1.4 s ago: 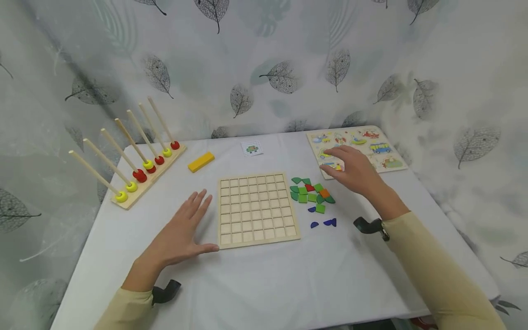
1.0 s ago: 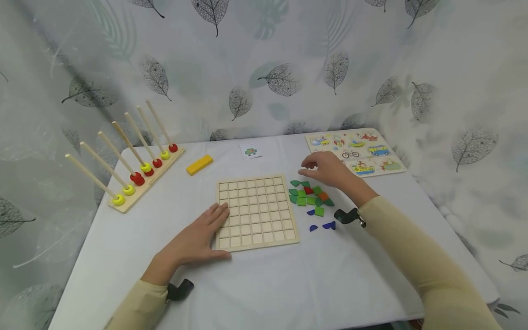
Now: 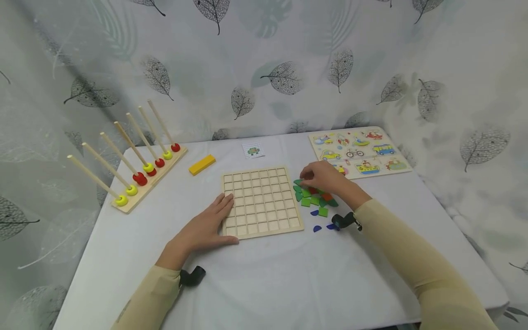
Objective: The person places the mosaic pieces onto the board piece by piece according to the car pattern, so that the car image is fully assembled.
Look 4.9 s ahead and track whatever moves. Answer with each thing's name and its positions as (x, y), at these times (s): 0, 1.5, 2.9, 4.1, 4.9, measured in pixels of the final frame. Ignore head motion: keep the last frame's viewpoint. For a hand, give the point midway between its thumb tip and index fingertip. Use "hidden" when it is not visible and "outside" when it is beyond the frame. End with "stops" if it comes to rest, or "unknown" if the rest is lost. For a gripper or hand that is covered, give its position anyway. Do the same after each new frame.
dark green quarter-circle tile: (298, 182) (297, 177) (273, 172) (250, 186) (247, 191)
right hand: (302, 182) (300, 176) (275, 173) (251, 187) (249, 191)

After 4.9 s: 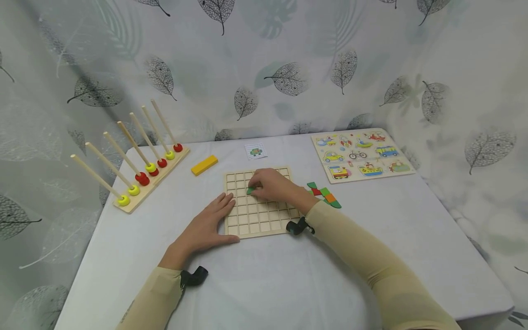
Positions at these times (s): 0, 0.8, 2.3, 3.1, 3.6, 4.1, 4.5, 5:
right hand: (251, 192) (252, 191) (297, 178) (312, 189) (310, 194) (310, 196) (309, 196) (310, 188)

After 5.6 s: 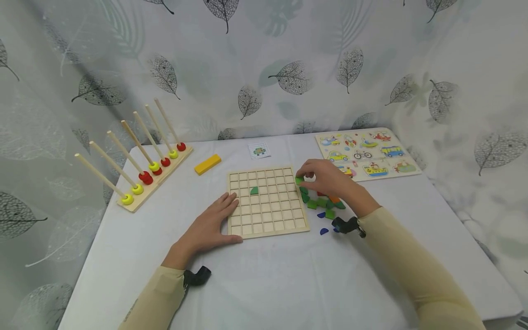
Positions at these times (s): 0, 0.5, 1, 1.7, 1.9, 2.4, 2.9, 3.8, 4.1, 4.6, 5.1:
light green square tile: (299, 182) (284, 179) (275, 179) (265, 182) (263, 186) stops
right hand: (300, 182) (286, 181) (275, 181) (265, 184) (263, 187) (262, 190) (262, 190) (276, 179) (287, 176) (305, 176) (318, 185)

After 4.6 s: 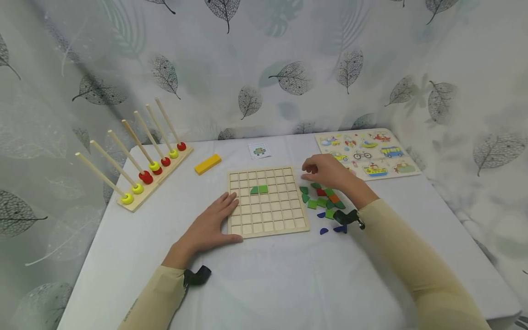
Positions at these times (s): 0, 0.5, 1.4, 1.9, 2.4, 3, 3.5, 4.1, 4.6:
right hand: (305, 176) (318, 185) (314, 183) stops

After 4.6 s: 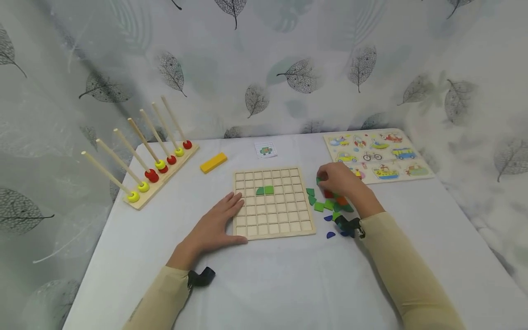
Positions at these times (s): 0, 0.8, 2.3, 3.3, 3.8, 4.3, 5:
dark green quarter-circle tile: (318, 180) (308, 175) (284, 184) (279, 188) stops
right hand: (320, 182) (310, 178) (285, 186) (280, 189) (278, 190) (279, 191) (301, 170)

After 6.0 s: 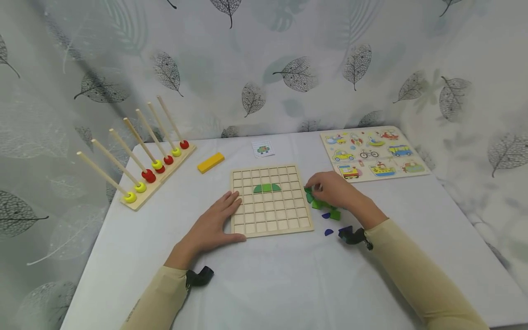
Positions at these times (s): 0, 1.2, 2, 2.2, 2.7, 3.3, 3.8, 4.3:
dark green quarter-circle tile: (309, 190) (311, 188) (311, 188) (309, 184) (296, 180) (277, 179) (262, 183) (252, 190)
right hand: (312, 191) (313, 190) (314, 188) (312, 184) (298, 182) (279, 182) (263, 186) (254, 191)

